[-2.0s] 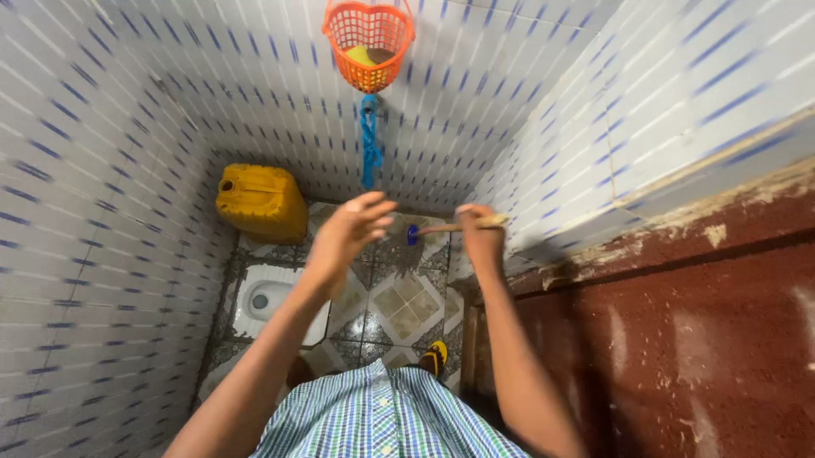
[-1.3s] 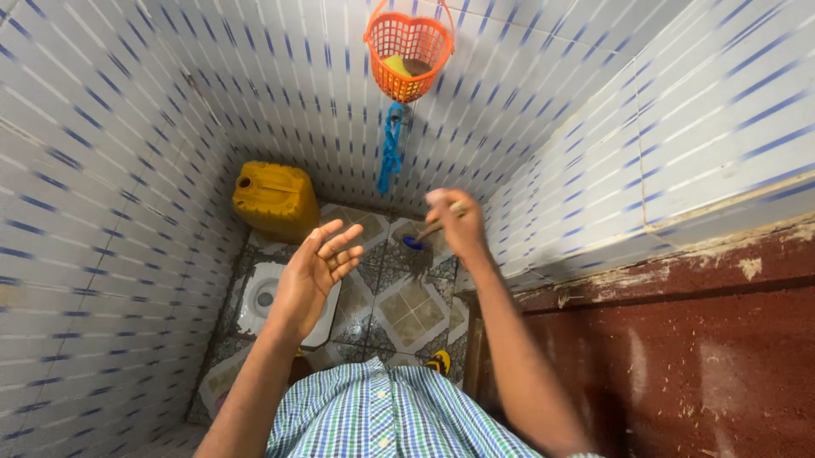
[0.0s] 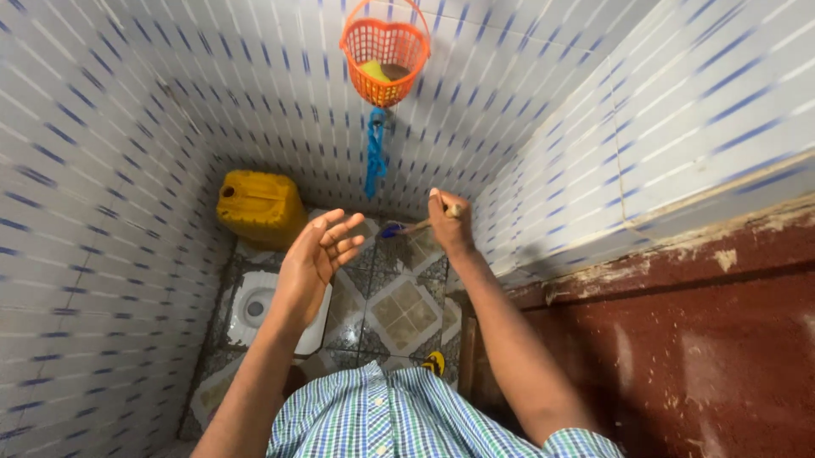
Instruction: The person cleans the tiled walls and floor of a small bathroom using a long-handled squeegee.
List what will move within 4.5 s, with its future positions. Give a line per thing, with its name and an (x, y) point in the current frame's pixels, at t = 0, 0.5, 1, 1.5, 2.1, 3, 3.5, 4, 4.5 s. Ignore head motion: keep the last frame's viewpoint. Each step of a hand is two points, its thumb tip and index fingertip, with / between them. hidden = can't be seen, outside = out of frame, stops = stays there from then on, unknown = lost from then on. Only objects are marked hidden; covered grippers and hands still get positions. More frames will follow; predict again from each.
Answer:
wooden-handled mop with blue socket: (416, 226) (466, 256) (464, 254) (415, 259) (362, 260) (452, 268) (477, 267) (450, 252) (436, 250)
left hand: (318, 223)/(342, 215) (339, 230)/(363, 222) (322, 236)/(345, 227) (292, 242)/(315, 230) (294, 243)/(317, 231) (338, 233)/(359, 226) (348, 236)/(367, 227) (338, 236)/(357, 227) (333, 235)/(354, 224)
right hand: (432, 195)/(441, 215) (487, 216)/(490, 242) (477, 239)/(478, 249) (424, 255)/(421, 256) (351, 254)/(353, 260) (464, 256)/(468, 257) (549, 229)/(543, 226) (473, 206)/(471, 208) (438, 219)/(439, 224)

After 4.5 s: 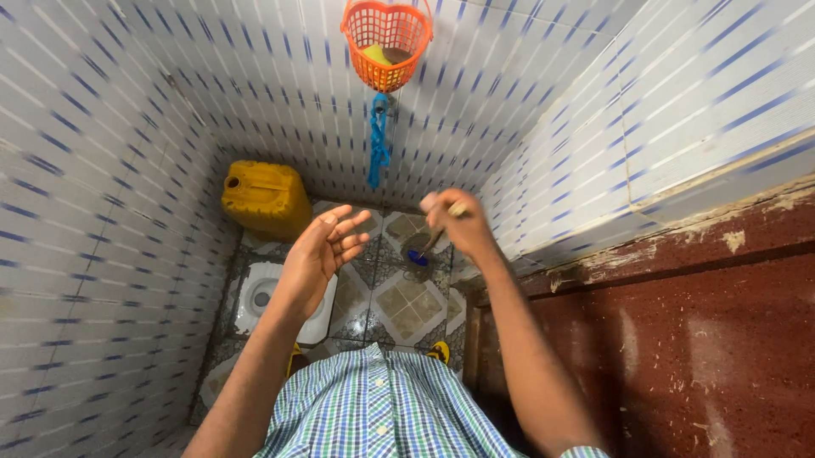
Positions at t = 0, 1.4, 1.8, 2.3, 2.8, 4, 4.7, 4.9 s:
wooden-handled mop with blue socket: (433, 238) (391, 225) (431, 216) (477, 200) (468, 203) (385, 228) (390, 222) (389, 230)
left hand: (329, 219)/(350, 210) (287, 233)/(304, 220) (293, 231)/(310, 216) (338, 225)/(354, 214) (318, 225)/(336, 211) (307, 228)/(325, 216) (296, 229)/(315, 216) (301, 232)/(319, 217)
right hand: (435, 206)/(436, 212) (393, 182)/(401, 198) (506, 125)/(495, 159) (506, 132)/(499, 159) (486, 166)/(495, 173) (394, 199)/(404, 211) (418, 179)/(415, 179) (415, 187)/(412, 211)

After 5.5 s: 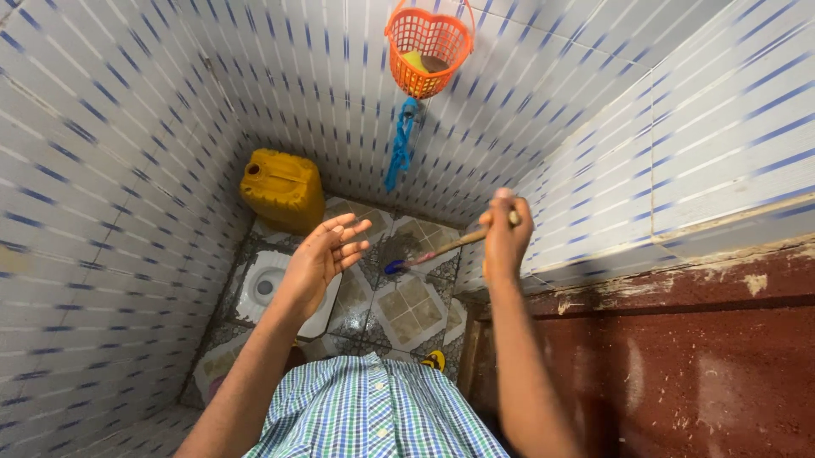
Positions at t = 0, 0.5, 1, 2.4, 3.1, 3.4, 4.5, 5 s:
wooden-handled mop with blue socket: (441, 251) (434, 243) (423, 234) (405, 214) (394, 217) (411, 238) (486, 264) (486, 261)
left hand: (334, 229)/(353, 218) (329, 226)/(347, 214) (316, 225)/(333, 213) (306, 227)/(324, 213) (306, 227)/(323, 214) (330, 222)/(347, 210) (393, 234)/(411, 224) (387, 236)/(405, 226)
right hand: (502, 195)/(494, 208) (477, 190)/(476, 192) (484, 173)/(477, 183) (454, 132)/(450, 165) (405, 175)/(411, 198) (416, 211)/(429, 229) (498, 222)/(499, 240) (512, 227)/(508, 215)

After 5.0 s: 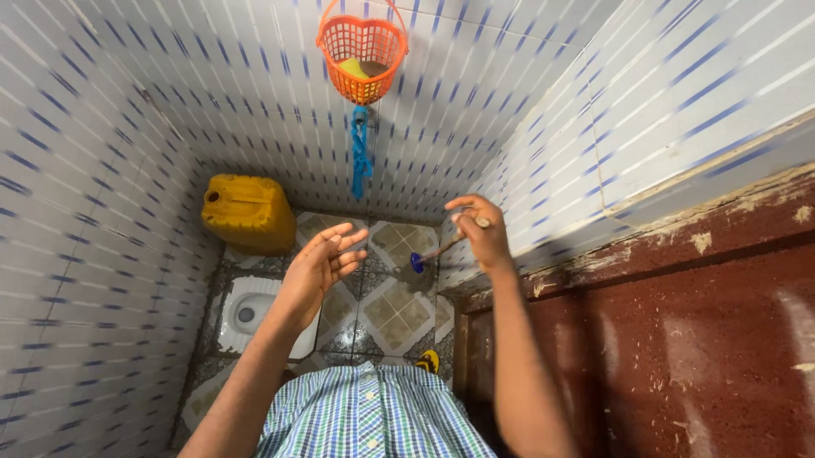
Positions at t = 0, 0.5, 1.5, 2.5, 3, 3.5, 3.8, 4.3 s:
wooden-handled mop with blue socket: (441, 249) (438, 247) (444, 234) (429, 227) (437, 204) (393, 205) (377, 223) (368, 232)
left hand: (331, 239)/(351, 226) (333, 239)/(352, 227) (329, 234)/(348, 221) (305, 237)/(326, 223) (276, 244)/(296, 230) (274, 246)/(294, 231) stops
right hand: (462, 212)/(456, 201) (452, 218)/(446, 209) (466, 207)/(457, 197) (453, 186)/(450, 197) (544, 138)/(527, 167) (419, 154)/(419, 176) (387, 184)/(390, 207) (390, 155)/(391, 185)

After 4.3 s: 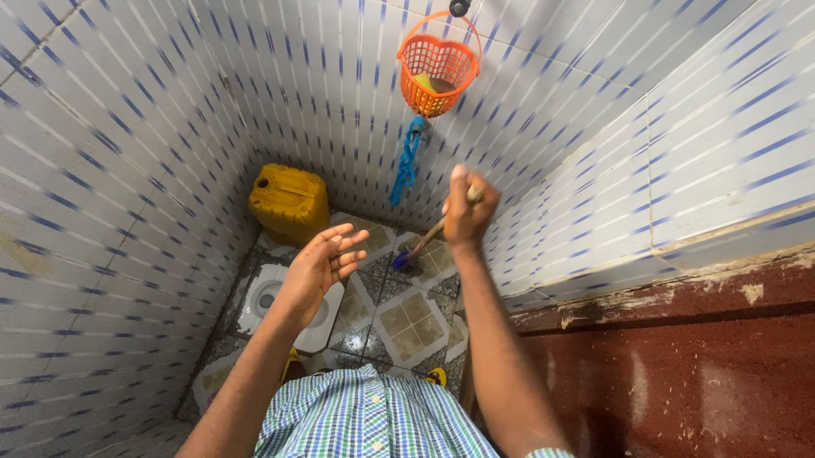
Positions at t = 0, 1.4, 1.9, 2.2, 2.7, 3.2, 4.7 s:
wooden-handled mop with blue socket: (425, 239) (442, 268) (463, 271) (464, 267) (468, 233) (424, 248) (487, 272)
left hand: (332, 240)/(351, 227) (362, 240)/(380, 230) (363, 239)/(380, 229) (359, 240)/(376, 229) (351, 241)/(369, 230) (347, 242)/(365, 232) (401, 237)/(418, 227)
right hand: (460, 170)/(455, 199) (475, 220)/(476, 247) (524, 228)/(509, 249) (526, 212)/(511, 245) (567, 152)/(539, 189) (459, 191)/(456, 219) (548, 222)/(538, 221)

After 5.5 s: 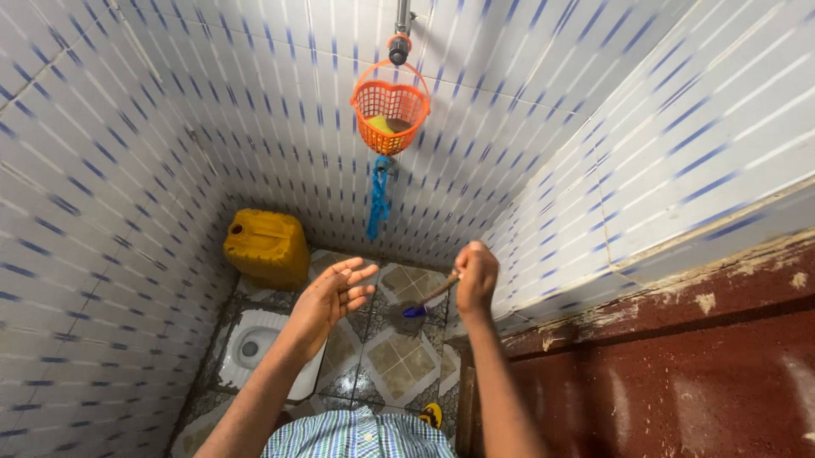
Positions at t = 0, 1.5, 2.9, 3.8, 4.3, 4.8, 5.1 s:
wooden-handled mop with blue socket: (436, 294) (414, 291) (406, 284) (395, 288) (399, 293) (386, 290) (373, 289)
left hand: (340, 271)/(361, 261) (329, 272)/(348, 260) (304, 275)/(324, 262) (293, 277)/(313, 264) (310, 278)/(329, 265) (300, 279)/(320, 266) (302, 281)/(322, 267)
right hand: (480, 246)/(467, 265) (439, 244)/(438, 253) (457, 245)/(450, 246) (454, 230)/(443, 255) (473, 238)/(455, 254) (442, 235)/(431, 256) (393, 237)/(388, 244)

